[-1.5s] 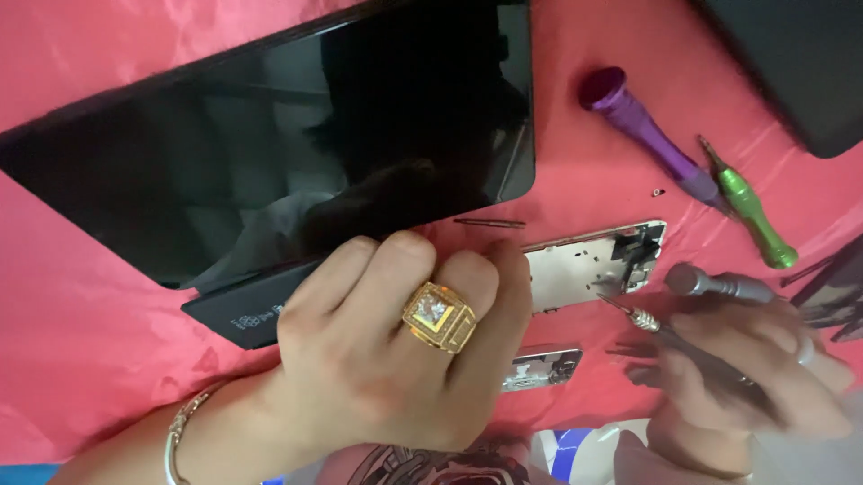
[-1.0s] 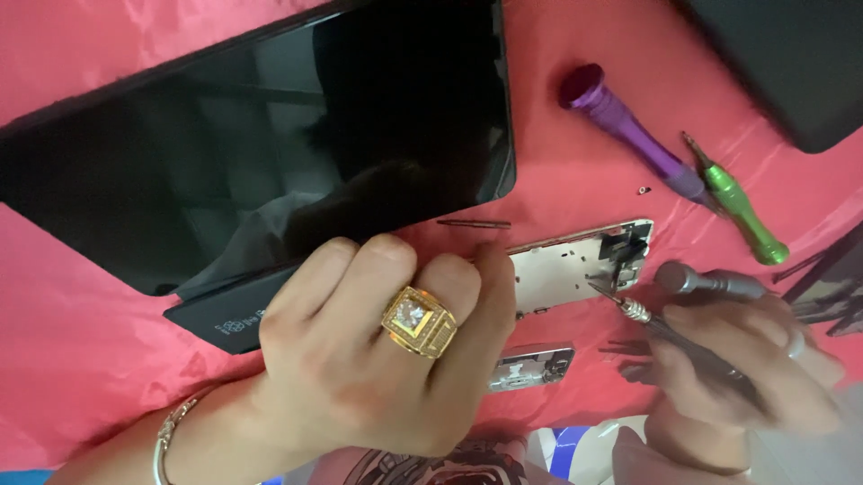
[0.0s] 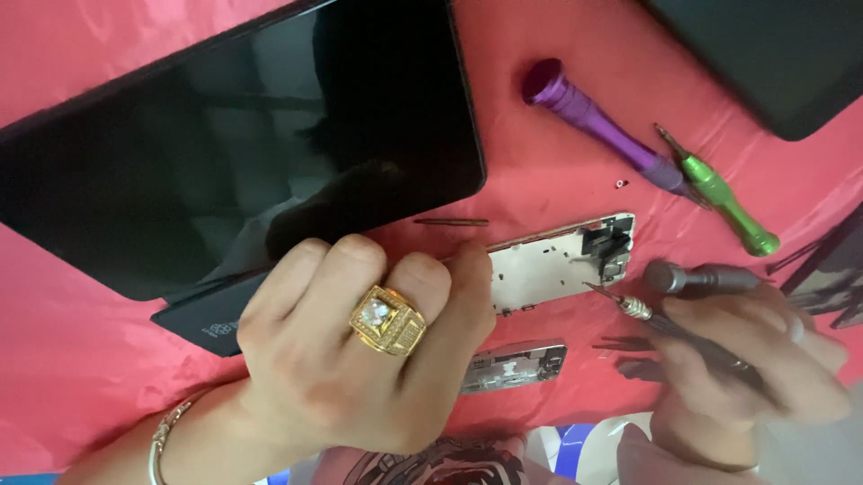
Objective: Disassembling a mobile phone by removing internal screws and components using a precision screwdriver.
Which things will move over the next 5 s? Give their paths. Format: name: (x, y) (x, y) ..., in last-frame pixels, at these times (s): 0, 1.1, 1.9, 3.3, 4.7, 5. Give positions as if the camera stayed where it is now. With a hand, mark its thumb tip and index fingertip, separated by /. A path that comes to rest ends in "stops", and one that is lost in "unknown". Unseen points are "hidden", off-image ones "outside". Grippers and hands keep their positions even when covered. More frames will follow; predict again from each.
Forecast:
black precision screwdriver with silver chuck: (685, 337) (700, 414) (708, 425) (736, 482) (607, 444) (590, 447)
left hand: (446, 265)/(469, 257) (602, 433)/(588, 427) (632, 438)/(637, 441) outside (500, 440)/(500, 445) (494, 448)/(500, 447)
right hand: (650, 323)/(689, 304) (649, 393)/(679, 375) (671, 410)/(698, 387) (695, 464)/(712, 442) (595, 436)/(599, 429) (583, 444)/(595, 435)

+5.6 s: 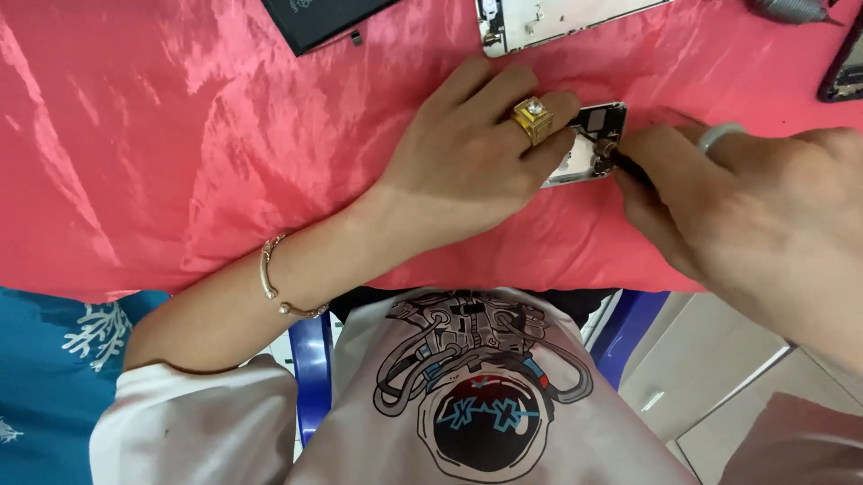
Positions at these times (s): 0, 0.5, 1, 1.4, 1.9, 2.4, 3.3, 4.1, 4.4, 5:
black precision screwdriver with silver chuck: (634, 168) (629, 165) (633, 163) (635, 155) (642, 150) (642, 144) (640, 142) (664, 134) (670, 156) (653, 161)
left hand: (564, 113)/(561, 127) (548, 110)/(556, 119) (547, 122)/(560, 122) (555, 129)/(556, 127) (560, 132)/(554, 131) (556, 131)/(549, 130) (536, 103)/(530, 116) (548, 113)/(566, 106) (547, 110)/(554, 119) (539, 96)/(549, 119)
right hand: (621, 167)/(683, 172) (629, 149)/(653, 158) (628, 169)/(646, 143) (628, 161)/(646, 140) (632, 162)/(656, 143) (621, 147)/(697, 166) (641, 139)/(644, 136) (629, 131)/(652, 122) (664, 164)/(656, 148) (634, 160)/(697, 180)

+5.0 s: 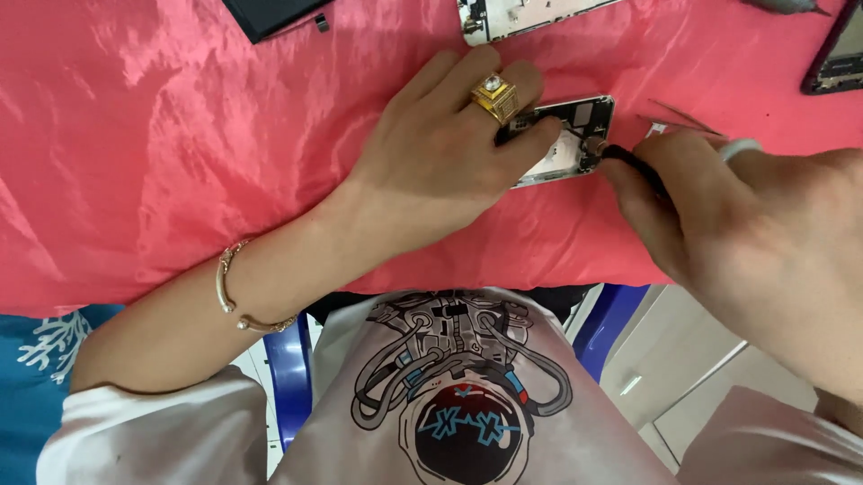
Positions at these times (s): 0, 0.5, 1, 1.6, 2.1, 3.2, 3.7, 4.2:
black precision screwdriver with silver chuck: (634, 164) (677, 168) (704, 180) (715, 173) (750, 124) (757, 123) stops
left hand: (521, 100)/(531, 124) (518, 101)/(532, 127) (599, 171)/(630, 117) (613, 151)/(601, 136) outside (464, 359)/(459, 343) unknown
right hand: (617, 165)/(679, 186) (655, 168)/(669, 146) (686, 189)/(707, 171) (735, 205)/(742, 182) (785, 142)/(792, 133) outside outside outside

